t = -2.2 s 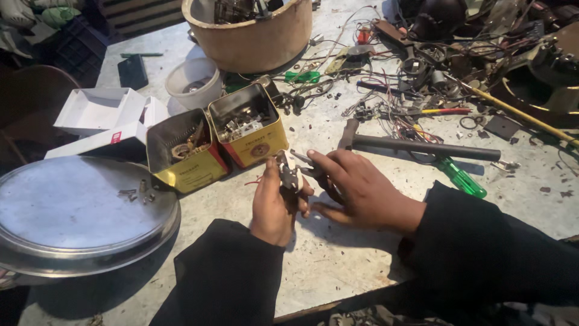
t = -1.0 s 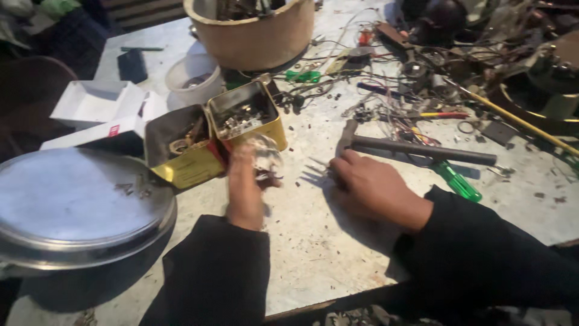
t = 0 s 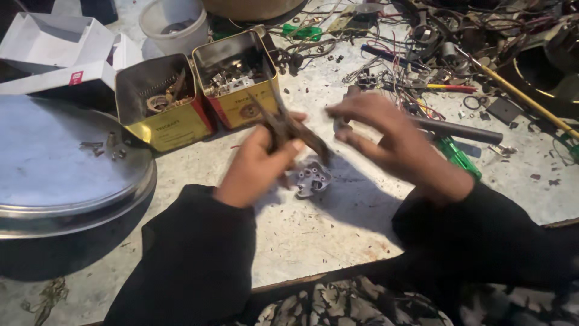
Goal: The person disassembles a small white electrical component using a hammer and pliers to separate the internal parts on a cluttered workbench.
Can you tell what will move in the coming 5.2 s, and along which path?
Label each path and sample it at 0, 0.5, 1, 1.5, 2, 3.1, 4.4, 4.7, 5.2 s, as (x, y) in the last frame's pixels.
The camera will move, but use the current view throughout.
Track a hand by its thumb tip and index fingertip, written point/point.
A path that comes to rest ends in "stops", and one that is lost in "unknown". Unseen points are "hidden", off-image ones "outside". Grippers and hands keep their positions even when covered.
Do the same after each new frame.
small white electrical component: (312, 180) (312, 180) (316, 169) (321, 178) (318, 178) (334, 149) (335, 154) (322, 151) (335, 148)
orange-handled long-nose pliers: (288, 131) (223, 146) (208, 161) stops
dark claw hammer: (418, 123) (418, 112) (439, 103) (413, 165) (402, 163) (398, 175) (391, 135) (389, 142) (389, 142)
left hand: (294, 150)/(297, 128) (233, 150)/(215, 142) (317, 186)/(323, 160) (320, 191)/(310, 164) (317, 186)/(311, 160) (311, 184)/(310, 160) (319, 151)/(326, 148) (327, 159)/(329, 136) (318, 161)/(318, 146)
right hand: (341, 142)/(331, 119) (378, 119)/(384, 108) (441, 105)/(439, 72) (398, 177)/(392, 141) (389, 184)/(364, 156) (377, 184)/(348, 152) (364, 134)/(351, 110) (335, 181)/(332, 148) (364, 164)/(352, 131)

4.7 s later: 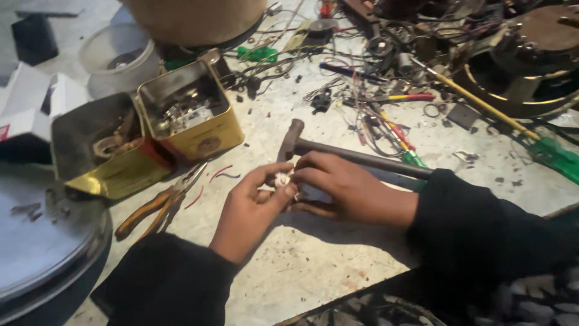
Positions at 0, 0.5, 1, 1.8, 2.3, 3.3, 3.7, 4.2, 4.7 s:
small white electrical component: (284, 183) (296, 179) (289, 182) (273, 180) (260, 187) (269, 189) (269, 186) (266, 177) (279, 196)
red-and-yellow-handled wire cutters: (387, 107) (387, 107) (393, 94) (451, 90) (316, 174) (312, 182) (313, 184) (310, 184) (334, 169)
left hand: (290, 189)/(290, 164) (282, 192)/(280, 175) (281, 191)/(277, 177) (265, 180)/(269, 164) (250, 177)/(260, 159) (260, 187)/(270, 164) (265, 183)/(278, 169) (260, 176)/(268, 164) (272, 203)/(283, 160)
right hand: (303, 210)/(294, 177) (329, 191)/(312, 158) (399, 99)/(399, 90) (432, 85)/(438, 72) (332, 194)/(331, 180) (322, 197)/(316, 169) (328, 197)/(315, 173) (329, 196)/(318, 175) (335, 189)/(326, 168)

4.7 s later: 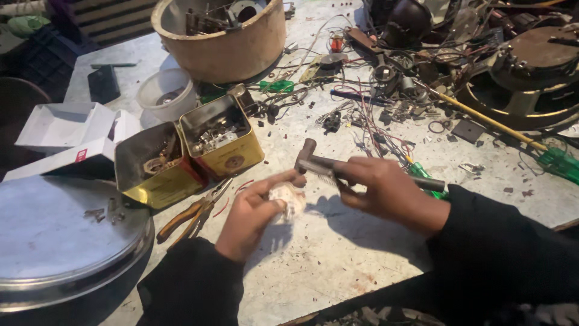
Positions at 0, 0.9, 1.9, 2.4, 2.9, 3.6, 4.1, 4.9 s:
small white electrical component: (288, 199) (270, 195) (269, 199) (270, 199) (286, 174) (289, 184) (257, 176) (299, 201)
red-and-yellow-handled wire cutters: (339, 177) (309, 194) (301, 210) (306, 211) (326, 187) (324, 193) (379, 132) (415, 123)
left hand: (282, 206)/(292, 169) (258, 181)/(277, 159) (240, 177)/(269, 181) (247, 177)/(269, 182) (275, 184)/(283, 173) (285, 197)/(283, 170) (264, 186)/(257, 170) (288, 213)/(298, 203)
right hand: (342, 195)/(332, 176) (326, 201)/(316, 182) (316, 223)/(306, 202) (316, 225)/(305, 201) (329, 196)/(321, 170) (331, 206)/(320, 182) (376, 139)/(374, 117) (315, 212)/(303, 188)

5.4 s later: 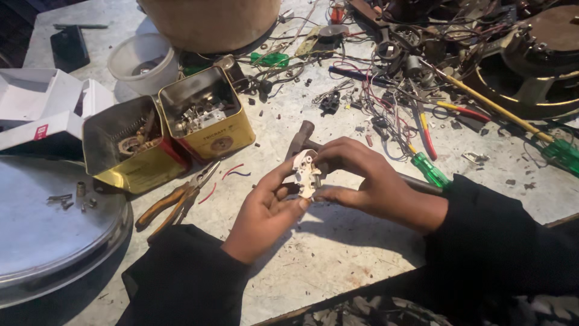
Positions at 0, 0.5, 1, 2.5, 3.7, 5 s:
left hand: (304, 203)/(299, 159) (303, 201)/(298, 162) (306, 204)/(298, 168) (299, 191)/(290, 191) (293, 184)/(291, 176) (308, 191)/(307, 167)
right hand: (322, 197)/(316, 161) (320, 195)/(312, 166) (321, 201)/(313, 169) (320, 185)/(312, 183) (320, 186)/(313, 166) (320, 175)/(321, 170)

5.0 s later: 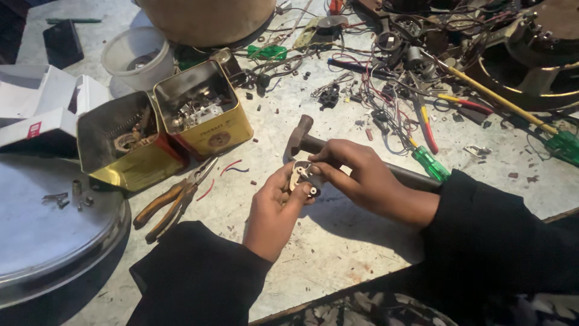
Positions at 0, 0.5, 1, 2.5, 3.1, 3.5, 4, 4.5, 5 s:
small white electrical component: (305, 179) (308, 176) (303, 197) (132, 163) (80, 184) (51, 192) (143, 238) (232, 283) outside
orange-handled long-nose pliers: (178, 194) (178, 194) (178, 194) (178, 194) (175, 210) (168, 259) outside outside outside
left hand: (307, 187)/(306, 162) (313, 189)/(308, 159) (326, 207)/(306, 166) (83, 161)/(128, 121) (20, 175)/(43, 138) (35, 175)/(37, 168) (290, 257)/(309, 236) (372, 323)/(381, 308) (309, 286)/(330, 276)
right hand: (318, 170)/(320, 165) (323, 167)/(308, 158) (317, 185)/(306, 177) (366, 151)/(356, 143) (178, 247)/(157, 238) (227, 230)/(191, 224) (335, 284)/(335, 294) outside/(360, 297) outside/(373, 316)

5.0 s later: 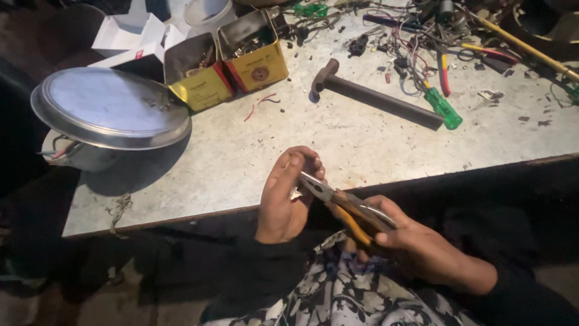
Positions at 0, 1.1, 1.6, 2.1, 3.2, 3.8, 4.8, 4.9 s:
small white electrical component: (298, 190) (323, 199) (333, 206) (341, 211) (343, 213) (344, 211) (338, 189) (332, 186)
orange-handled long-nose pliers: (344, 204) (362, 247) (363, 247) (368, 247) (364, 246) (363, 244) (352, 214) (352, 217)
left hand: (293, 158)/(311, 157) (278, 162)/(346, 189) (308, 179)/(356, 200) (324, 198)/(357, 200) (328, 188)/(337, 206) (333, 184)/(340, 206) (327, 162)/(331, 181) (322, 161)/(332, 178)
right hand: (374, 236)/(351, 214) (370, 278)/(367, 252) (370, 259)/(368, 218) (364, 266)/(353, 238) (371, 260)/(355, 232) (379, 252)/(361, 214) (369, 220)/(367, 191) (373, 231)/(361, 200)

